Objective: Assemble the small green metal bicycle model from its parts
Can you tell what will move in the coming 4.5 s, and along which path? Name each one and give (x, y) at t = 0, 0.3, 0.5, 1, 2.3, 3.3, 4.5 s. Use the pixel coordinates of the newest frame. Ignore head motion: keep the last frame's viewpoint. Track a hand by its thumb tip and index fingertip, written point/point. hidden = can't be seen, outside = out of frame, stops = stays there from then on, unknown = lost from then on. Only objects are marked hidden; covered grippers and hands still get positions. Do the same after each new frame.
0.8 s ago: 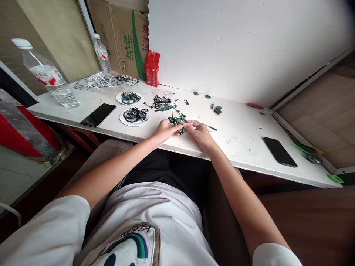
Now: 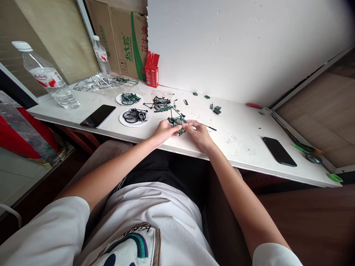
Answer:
right hand: (183, 124)/(183, 128) (183, 125)/(183, 127) (183, 125)/(182, 127) (188, 120)/(185, 124) (193, 117)/(189, 118) (191, 119)/(189, 121) (189, 121)/(186, 117)

